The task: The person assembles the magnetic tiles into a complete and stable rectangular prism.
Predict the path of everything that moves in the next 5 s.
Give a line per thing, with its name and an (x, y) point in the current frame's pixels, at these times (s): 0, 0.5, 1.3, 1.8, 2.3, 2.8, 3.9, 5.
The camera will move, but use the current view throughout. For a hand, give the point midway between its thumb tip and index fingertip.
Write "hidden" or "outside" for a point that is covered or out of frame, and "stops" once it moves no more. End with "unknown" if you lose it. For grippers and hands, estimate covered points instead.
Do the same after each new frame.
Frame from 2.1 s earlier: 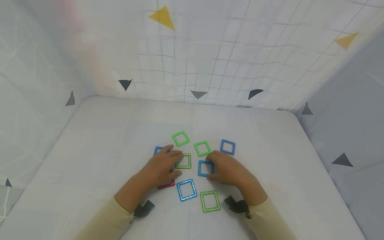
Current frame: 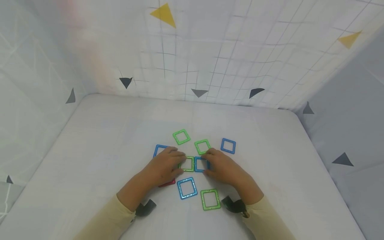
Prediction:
dark blue square magnetic tile: (161, 151) (161, 151) (163, 152) (163, 152) (166, 152) (168, 153) (172, 154) (177, 157)
left hand: (189, 165) (185, 161) (173, 153) (173, 153) (175, 153) (177, 153) (180, 154) (184, 157)

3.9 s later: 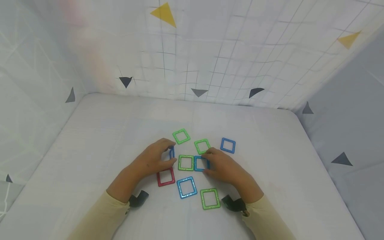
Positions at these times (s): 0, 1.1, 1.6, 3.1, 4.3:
dark blue square magnetic tile: (172, 153) (177, 157) stops
light blue square magnetic tile: (187, 187) (187, 187) (187, 187) (188, 185) (185, 171)
right hand: (206, 164) (206, 164) (202, 163) (193, 178) (193, 170)

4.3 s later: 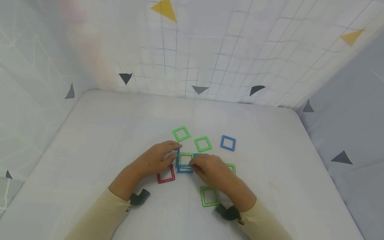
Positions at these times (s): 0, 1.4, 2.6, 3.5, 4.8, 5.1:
green square magnetic tile: (210, 196) (210, 196) (210, 192) (205, 177) (202, 166) (202, 166)
right hand: (194, 168) (209, 174) (210, 185) (207, 171) (203, 167) (203, 166)

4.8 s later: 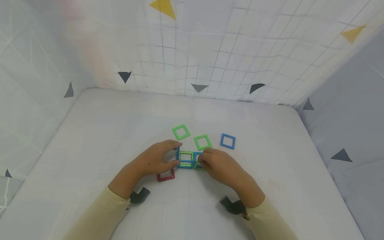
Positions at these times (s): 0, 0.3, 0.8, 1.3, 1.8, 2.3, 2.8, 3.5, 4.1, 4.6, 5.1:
light blue square magnetic tile: (201, 159) (201, 159) (201, 159) (201, 160) (201, 167) stops
green square magnetic tile: (202, 165) (202, 165) (202, 165) (202, 166) (198, 174) (195, 174) stops
green square magnetic tile: hidden hidden hidden hidden hidden hidden (228, 170) (222, 165) (212, 157) (207, 158) (206, 159)
right hand: (203, 165) (203, 165) (211, 165) (211, 163) (213, 167) (215, 164) (228, 160) (226, 157) (219, 154) (215, 157) (214, 160)

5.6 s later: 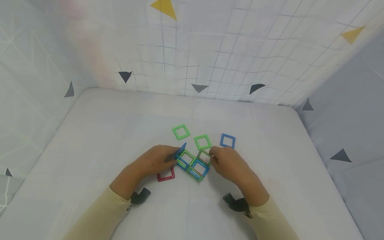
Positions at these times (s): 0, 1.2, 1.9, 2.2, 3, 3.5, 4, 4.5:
green square magnetic tile: (204, 157) (193, 151) stops
dark blue square magnetic tile: (227, 141) (227, 141) (227, 141) (227, 141) (226, 145) (227, 145) (226, 146) (224, 151)
right hand: (213, 158) (202, 154) (206, 152) (219, 146) (227, 145) (233, 145) (232, 147) (232, 152)

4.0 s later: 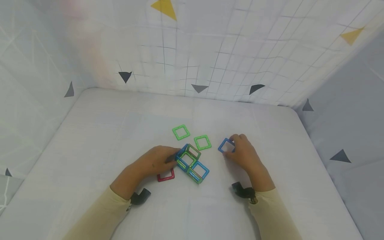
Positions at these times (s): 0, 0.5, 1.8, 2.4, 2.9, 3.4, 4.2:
dark blue square magnetic tile: (226, 147) (224, 151) (215, 162) (206, 163) (205, 163) (206, 163) (207, 168)
right hand: (232, 147) (232, 152) (222, 164) (214, 166) (211, 165) (209, 155) (204, 150)

